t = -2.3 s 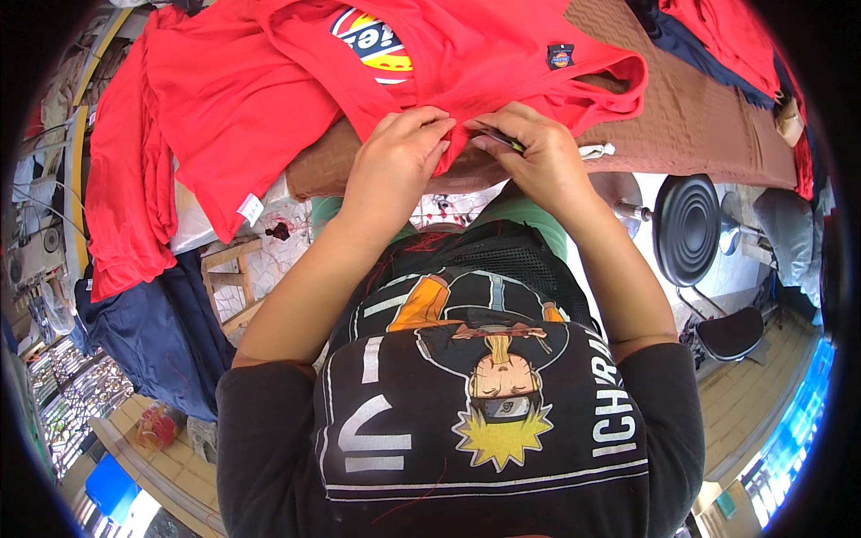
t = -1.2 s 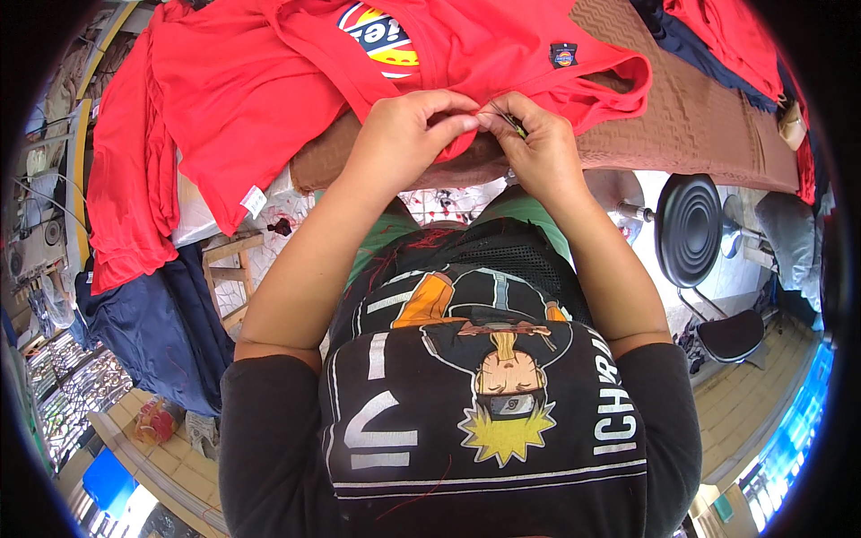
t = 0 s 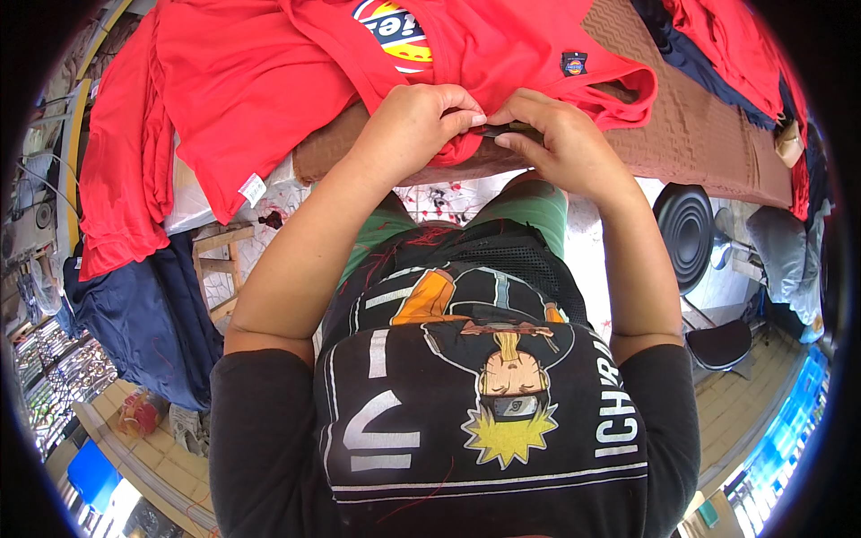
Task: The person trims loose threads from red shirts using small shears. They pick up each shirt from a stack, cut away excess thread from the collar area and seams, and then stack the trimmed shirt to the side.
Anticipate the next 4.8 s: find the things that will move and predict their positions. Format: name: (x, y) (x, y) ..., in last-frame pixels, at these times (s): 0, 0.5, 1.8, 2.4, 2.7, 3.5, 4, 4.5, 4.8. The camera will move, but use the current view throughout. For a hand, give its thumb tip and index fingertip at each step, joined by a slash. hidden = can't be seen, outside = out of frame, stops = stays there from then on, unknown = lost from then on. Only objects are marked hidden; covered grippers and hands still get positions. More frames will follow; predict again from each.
small thread shears: (506, 130) (504, 127) (495, 137) (485, 127) (510, 125) (524, 133) (507, 135) (526, 116) (516, 114)
left hand: (477, 119)/(471, 113) (474, 111)/(468, 107) (450, 135)/(443, 124) (464, 119)/(461, 111) (471, 127)/(467, 124) (469, 120)/(471, 123) (473, 121)/(473, 121) (404, 115)/(401, 99) (439, 140)/(444, 125)
right hand: (504, 141)/(499, 121) (502, 137)/(497, 118) (474, 147)/(477, 121) (469, 136)/(478, 126) (488, 129)/(486, 129) (514, 140)/(514, 123) (501, 146)/(502, 132) (512, 122)/(507, 87) (514, 118)/(508, 99)

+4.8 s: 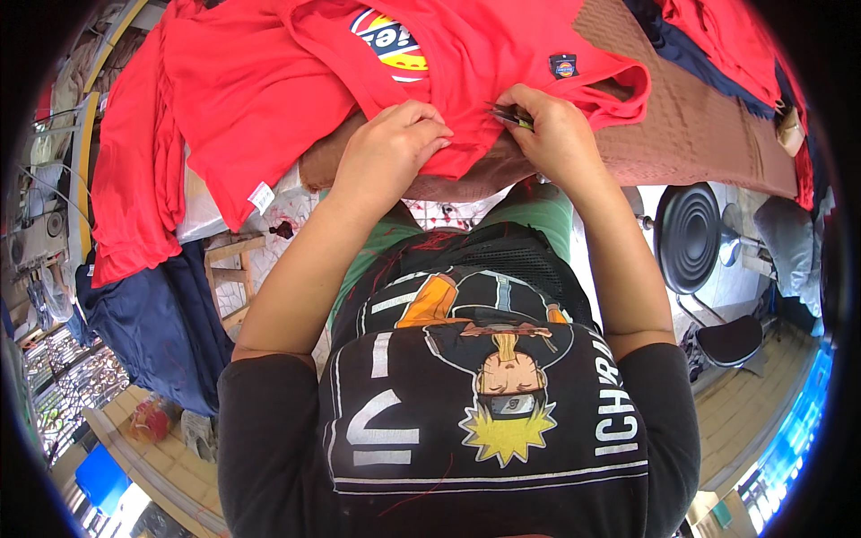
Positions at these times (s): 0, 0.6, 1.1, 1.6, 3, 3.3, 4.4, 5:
small thread shears: (514, 117) (508, 129) (482, 148) (516, 119) (494, 136) (495, 139) (501, 144) (491, 135)
left hand: (439, 145)/(444, 130) (436, 175)/(442, 160) (437, 178)/(445, 163) (367, 269)/(335, 251) (453, 117)/(453, 114) (442, 104)/(444, 100) (446, 130)/(444, 127) (450, 129)/(449, 126)
right hand: (512, 121)/(505, 102) (490, 140)/(499, 118) (476, 157)/(479, 138) (498, 133)/(505, 105) (489, 148)/(482, 128) (490, 148)/(484, 132) (478, 155)/(484, 137) (477, 146)/(478, 135)

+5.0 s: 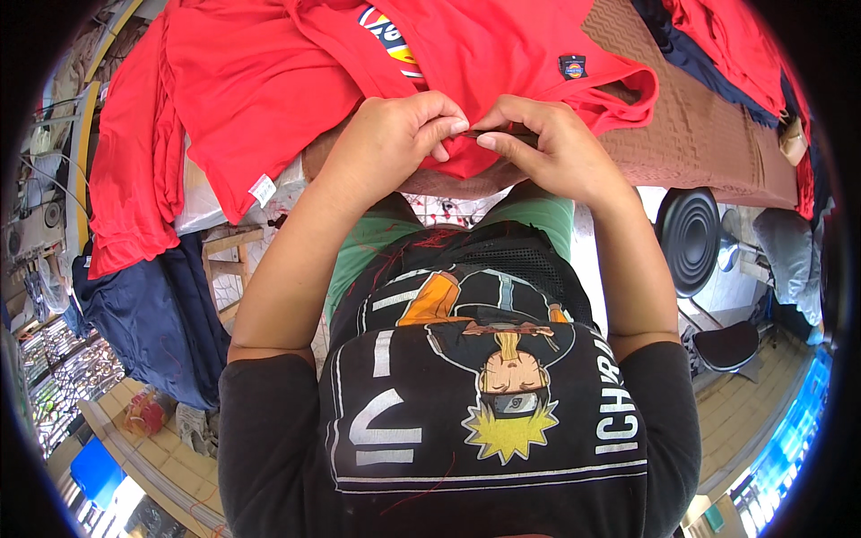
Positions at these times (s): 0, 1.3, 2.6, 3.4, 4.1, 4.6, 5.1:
red sleeveless shirt with logo: (394, 62) (372, 23) (385, 46) (385, 40) (392, 36) (407, 32) (389, 48)
small thread shears: (498, 133) (602, 71) (542, 115) (549, 115) (591, 125) (732, 110) (595, 102)
left hand: (456, 126)/(456, 123) (401, 19)/outside (493, 126)/(489, 103) (490, 112)/(500, 101) (515, 173)/(538, 127) (459, 148)/(451, 98) (341, 58)/(364, 40)
right hand: (484, 144)/(485, 133) (553, 63)/(546, 61) (511, 108)/(517, 92) (555, 135)/(545, 94) (553, 140)/(541, 108) (693, 75)/(706, 56) (667, 75)/(667, 55)

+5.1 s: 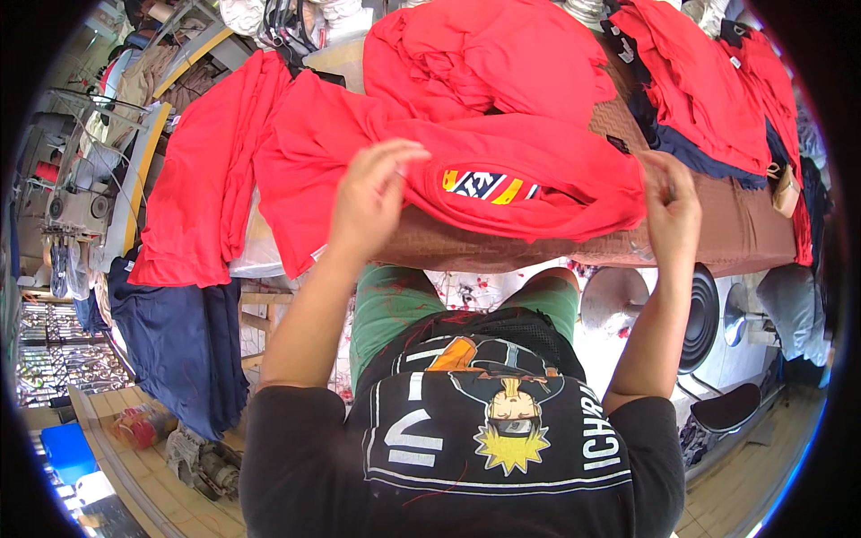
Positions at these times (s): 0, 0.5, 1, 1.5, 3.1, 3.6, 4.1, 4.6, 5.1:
red sleeveless shirt with logo: (437, 161) (441, 164) (456, 123) (488, 139) (487, 154) stops
small thread shears: (581, 207) (493, 224) (569, 213) (639, 206) (573, 226) (575, 233) (554, 231) (554, 234) (563, 223)
left hand: (403, 165)/(421, 154) (432, 142)/(431, 131) (355, 12)/(357, 5) (454, 213)/(456, 210) (531, 230)/(535, 226) (529, 222)/(525, 224) (530, 220)/(525, 224) (531, 217)/(526, 221) (514, 216)/(517, 216)
right hand: (643, 173)/(643, 156) (478, 226)/(482, 209) (605, 34)/(606, 27) (629, 198)/(627, 191) (554, 228)/(548, 232) (561, 240)/(565, 225) (552, 236)/(548, 224) (552, 240)/(550, 229) (561, 229)/(558, 214)

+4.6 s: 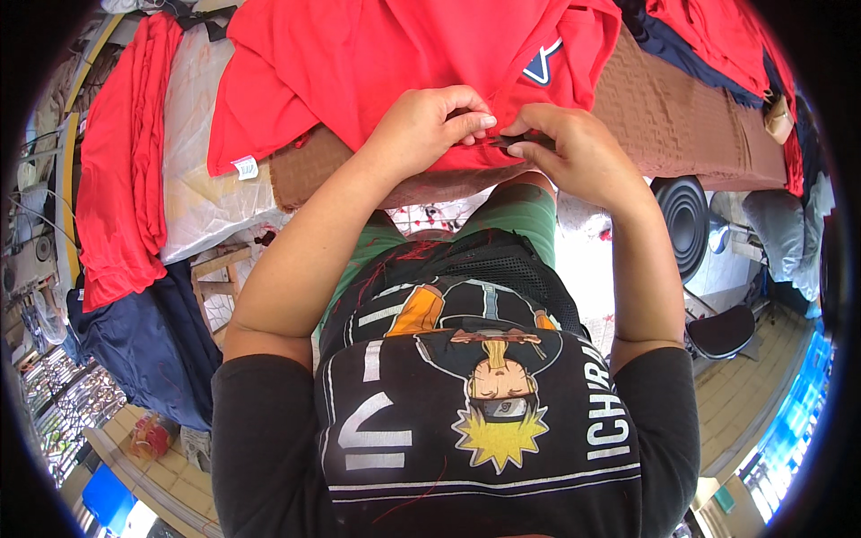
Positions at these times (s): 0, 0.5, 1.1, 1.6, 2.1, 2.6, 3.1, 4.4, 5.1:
red sleeveless shirt with logo: (410, 56) (413, 51) (412, 60) (407, 71) (408, 77) (407, 76) (410, 74) (422, 68) (422, 68)
small thread shears: (525, 140) (536, 126) (510, 136) (504, 168) (497, 171) (494, 170) (491, 170) (616, 85) (665, 93)
left hand: (491, 121)/(485, 125) (466, 122)/(471, 121) (465, 164)/(447, 134) (453, 167)/(449, 157) (450, 187)/(452, 176) (451, 188)/(454, 178) (452, 188)/(454, 178) (397, 191)/(387, 188) (399, 231)/(396, 220)
right hand: (522, 148)/(519, 134) (533, 134)/(527, 114) (502, 148)/(502, 129) (496, 170)/(494, 146) (501, 181)/(500, 164) (496, 179)/(497, 162) (493, 178)/(494, 161) (615, 86)/(609, 53) (652, 92)/(657, 66)

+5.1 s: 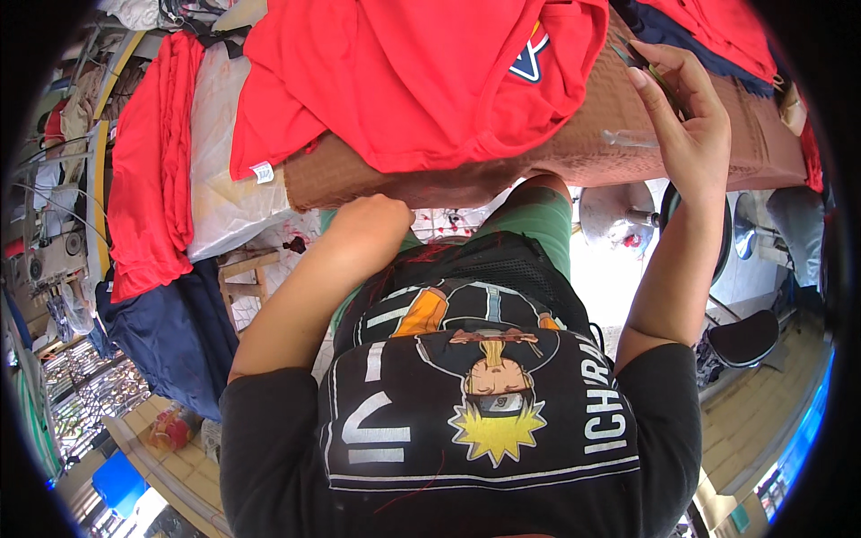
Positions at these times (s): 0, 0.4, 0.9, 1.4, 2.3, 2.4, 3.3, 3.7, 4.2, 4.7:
red sleeveless shirt with logo: (420, 78) (421, 71) (412, 71) (401, 39) (378, 47) (381, 46) (376, 43) (375, 42) (378, 39) (380, 32)
small thread shears: (648, 73) (623, 84) (605, 85) (533, 167) (485, 141) (489, 137) (498, 110) (526, 145) (524, 124) (490, 115)
left hand: (406, 231)/(405, 222) (452, 180)/(449, 165) (419, 187)/(436, 171) (454, 95)/(459, 73) (456, 151)/(434, 89) (456, 146)/(445, 93) (450, 132)/(441, 85) (451, 129)/(447, 84) (449, 130)/(445, 103) (445, 127)/(444, 102)
right hand: (634, 72)/(636, 46) (603, 84)/(606, 56) (585, 100)/(591, 71) (512, 162)/(515, 142) (464, 133)/(464, 114) (467, 134)/(470, 112) (487, 127)/(496, 93) (470, 144)/(473, 120) (483, 136)/(499, 90) (475, 121)/(484, 97)

